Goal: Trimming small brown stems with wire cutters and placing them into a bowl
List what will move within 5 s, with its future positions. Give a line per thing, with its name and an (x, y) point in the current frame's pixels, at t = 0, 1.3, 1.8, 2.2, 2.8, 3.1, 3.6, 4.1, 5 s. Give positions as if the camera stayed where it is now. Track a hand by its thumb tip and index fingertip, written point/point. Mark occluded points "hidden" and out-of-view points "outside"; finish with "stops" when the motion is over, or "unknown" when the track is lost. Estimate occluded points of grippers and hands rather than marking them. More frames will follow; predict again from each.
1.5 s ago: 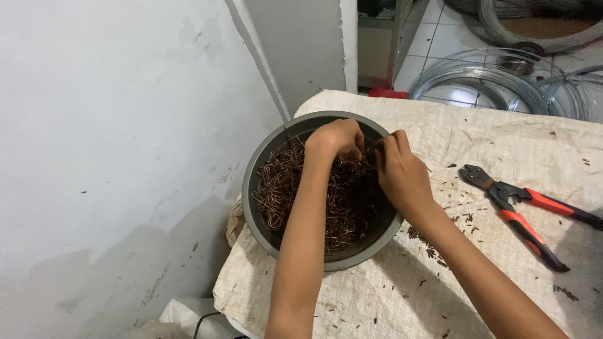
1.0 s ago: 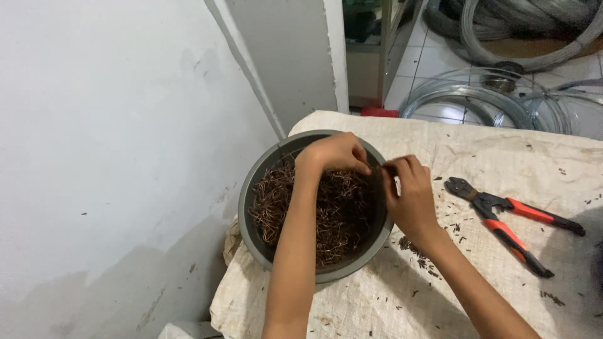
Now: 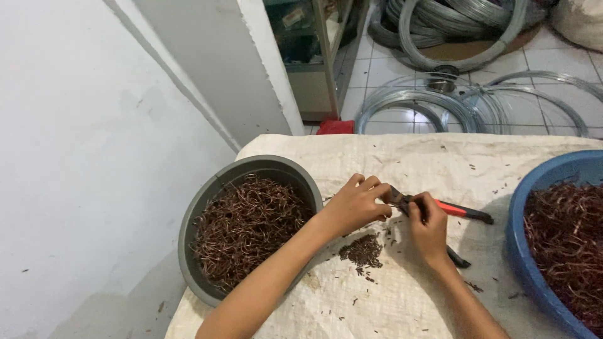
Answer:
red and black wire cutters: (432, 209) (432, 209) (424, 211) (419, 209) (416, 196) (413, 198) (419, 192) (426, 201) (423, 201)
small bent brown stem: (396, 203) (399, 209) (394, 213) (390, 211) (392, 206) (391, 201) (390, 195) (379, 184) (383, 183)
left hand: (380, 217)/(383, 210) (390, 219)/(384, 213) (388, 221)/(382, 215) (380, 220)/(379, 212) (383, 214)/(380, 212) (384, 214)/(378, 210) (381, 211)/(378, 205) (373, 197)/(369, 192) (375, 193)/(373, 198)
right hand: (411, 203)/(410, 205) (423, 195)/(410, 207) (415, 224)/(436, 198) (427, 231)/(438, 200) (433, 218)/(435, 215) (423, 220)/(430, 212) (418, 220)/(424, 225) (429, 222)/(439, 195) (434, 216)/(447, 192)

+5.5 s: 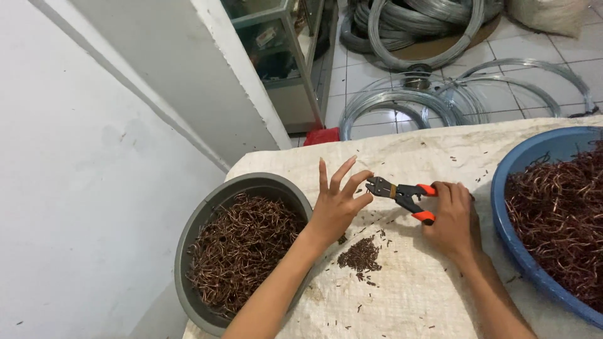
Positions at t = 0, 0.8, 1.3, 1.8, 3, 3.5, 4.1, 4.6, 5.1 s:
small bent brown stem: (368, 186) (373, 175) (367, 180) (372, 186) (414, 218) hidden hidden hidden hidden
left hand: (368, 196)/(361, 200) (366, 188)/(364, 190) (366, 185)/(362, 187) (370, 192)/(369, 191) (398, 241)/(412, 212) (406, 246)/(422, 213) (281, 211)/(285, 214) (275, 207)/(273, 205) (281, 204)/(278, 200)
right hand: (430, 221)/(433, 184) (429, 214)/(435, 202) (417, 214)/(434, 186) (411, 215)/(425, 185) (423, 208)/(424, 206) (590, 206)/outside (414, 221)/(426, 195) (298, 234)/(296, 222) (291, 231)/(289, 222)

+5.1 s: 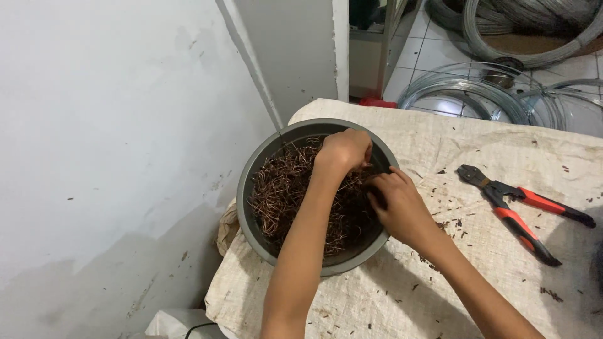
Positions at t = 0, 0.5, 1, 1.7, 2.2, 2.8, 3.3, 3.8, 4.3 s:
small bent brown stem: hidden (422, 172) (481, 218) (470, 223) (467, 231) (473, 238) (470, 234) stops
left hand: (364, 166)/(360, 161) (425, 163)/(432, 161) (481, 219)/(484, 214) (476, 229)/(472, 215) (474, 235)/(468, 225) (481, 238)/(478, 231) (478, 234)/(475, 226) (477, 230)/(472, 229) (479, 229)/(472, 230)
right hand: (370, 197)/(369, 187) (408, 193)/(419, 176) (455, 233)/(464, 217) (472, 235)/(451, 231) (456, 241)/(456, 235) (459, 243)/(451, 244) (452, 240)/(450, 240) (466, 248)/(471, 255) (459, 245)/(472, 256)

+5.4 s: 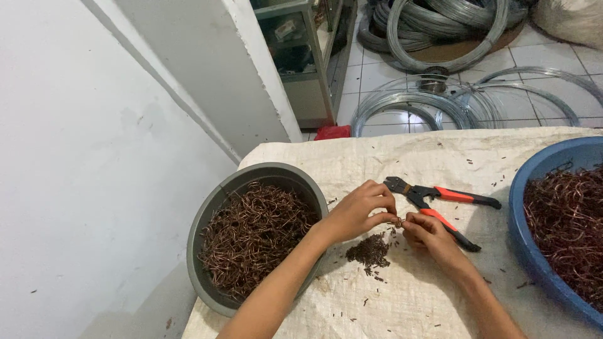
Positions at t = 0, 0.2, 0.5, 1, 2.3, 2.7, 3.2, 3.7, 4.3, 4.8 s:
red and black wire cutters: (424, 196) (424, 196) (424, 196) (424, 196) (424, 196) (425, 198) (425, 198) (418, 190) (408, 199) (440, 196)
small bent brown stem: (400, 223) (399, 220) (399, 221) (406, 218) (401, 212) (392, 205) (387, 200) (388, 196) (385, 188) (386, 186)
left hand: (397, 221)/(389, 216) (397, 223)/(394, 217) (399, 222)/(398, 215) (399, 223)/(393, 219) (392, 210)/(391, 212) (391, 201)/(389, 204) (382, 199)/(381, 199) (385, 199)/(379, 203) (381, 194)/(376, 192) (382, 191)/(377, 196)
right hand: (405, 224)/(405, 230) (399, 221)/(404, 229) (397, 226)/(397, 222) (413, 214)/(414, 212) (413, 220)/(414, 207) (418, 227)/(452, 188) (428, 223)/(460, 201) (428, 207)/(439, 222) (415, 212)/(429, 227) (444, 223)/(440, 217)

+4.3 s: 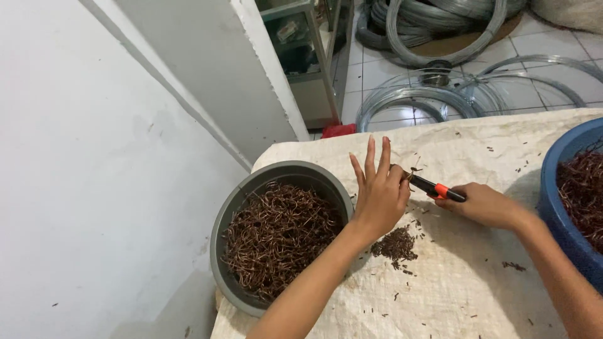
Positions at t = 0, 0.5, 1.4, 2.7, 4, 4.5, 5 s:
red and black wire cutters: (432, 188) (463, 184) (452, 183) (453, 184) (442, 190) stops
small bent brown stem: (411, 177) (412, 175) (406, 171) (410, 173) (444, 192) hidden hidden
left hand: (407, 183)/(401, 181) (409, 180)/(403, 186) (401, 175)/(396, 180) (406, 178)/(401, 183) (438, 201)/(429, 194) (439, 215)/(437, 199) (416, 201)/(416, 191)
right hand: (439, 202)/(453, 217) (467, 212)/(463, 206) (451, 208)/(470, 175) (464, 203)/(472, 180) (458, 192)/(454, 187) outside (536, 201)/(554, 196)

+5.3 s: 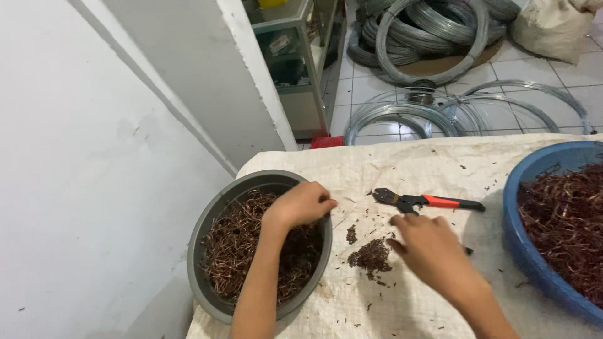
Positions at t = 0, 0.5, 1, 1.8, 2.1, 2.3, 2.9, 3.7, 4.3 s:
small bent brown stem: hidden hidden hidden (354, 199) (390, 203) (395, 209) (391, 217) stops
left hand: (331, 206)/(324, 215) (283, 207)/(278, 209) (281, 216)/(277, 213) (343, 201)/(343, 200) (386, 208)/(381, 200) (392, 216)/(387, 209) (391, 216)/(384, 213) (386, 210)/(380, 208) (390, 224)/(393, 207)
right hand: (389, 243)/(396, 225) (291, 259)/(286, 228) (300, 243)/(291, 241) (364, 199)/(357, 194) (405, 200)/(400, 189) (402, 211)/(396, 202) (390, 224)/(387, 222) (397, 216)/(391, 214) (401, 213)/(397, 208)

